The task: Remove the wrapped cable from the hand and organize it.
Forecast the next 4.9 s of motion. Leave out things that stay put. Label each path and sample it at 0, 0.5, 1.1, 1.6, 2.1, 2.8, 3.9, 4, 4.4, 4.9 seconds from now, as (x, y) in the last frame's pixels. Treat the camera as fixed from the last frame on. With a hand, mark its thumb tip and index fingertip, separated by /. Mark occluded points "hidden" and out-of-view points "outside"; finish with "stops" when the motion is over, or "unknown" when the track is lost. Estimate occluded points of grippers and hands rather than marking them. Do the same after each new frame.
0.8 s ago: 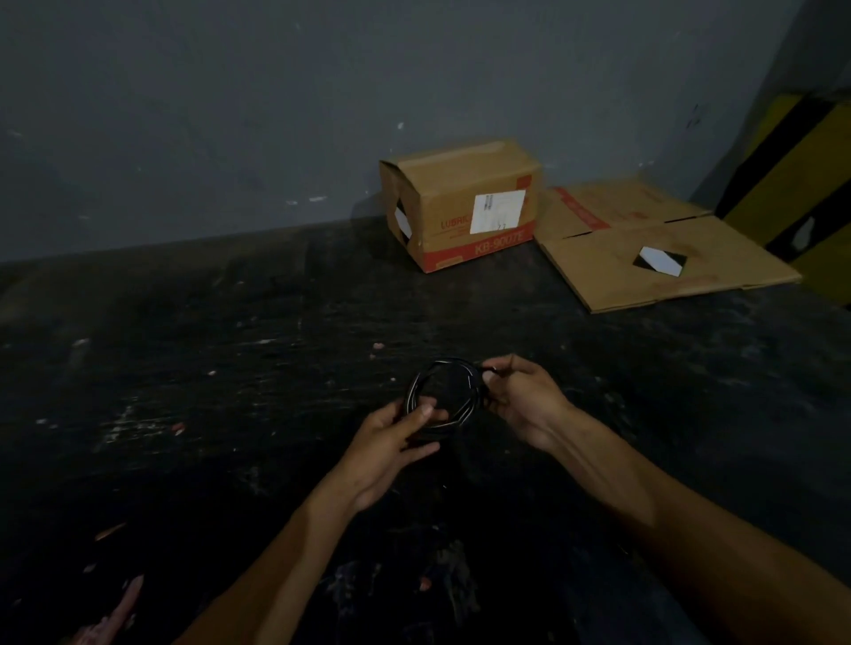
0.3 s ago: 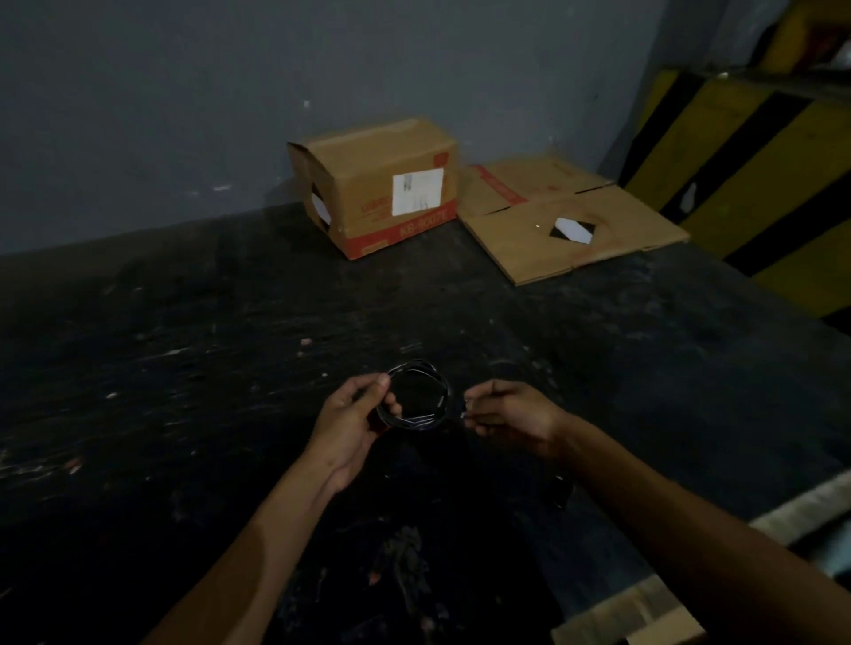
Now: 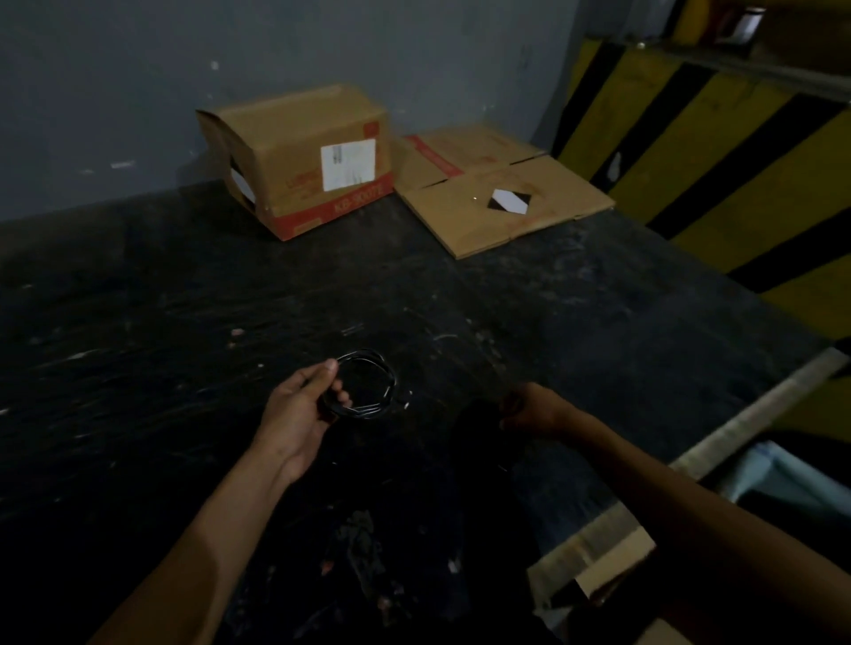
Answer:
coiled black cable: (362, 384) (352, 412) (303, 421) (265, 389) (254, 362) (292, 378) (277, 387) (280, 390) (288, 393) (295, 391)
small black cable tie strap: (507, 450) (490, 453) (300, 374) (234, 368) (242, 361) (277, 381) (264, 371) (264, 369) (270, 374) (297, 355)
left hand: (338, 363)/(339, 367) (339, 378)/(342, 375) (301, 371)/(307, 396) (247, 350)/(261, 370) (238, 327)/(257, 351) (269, 354)/(271, 336) (286, 385)/(255, 370) (291, 388)/(259, 371) (298, 393)/(272, 376) (294, 375)/(278, 355)
right hand: (503, 427)/(503, 413) (480, 449)/(487, 442) (313, 376)/(313, 373) (278, 368)/(274, 370) (259, 360)/(282, 368) (283, 388)/(289, 393) (291, 377)/(280, 367) (293, 371)/(283, 366) (298, 371)/(293, 370) (320, 351)/(312, 351)

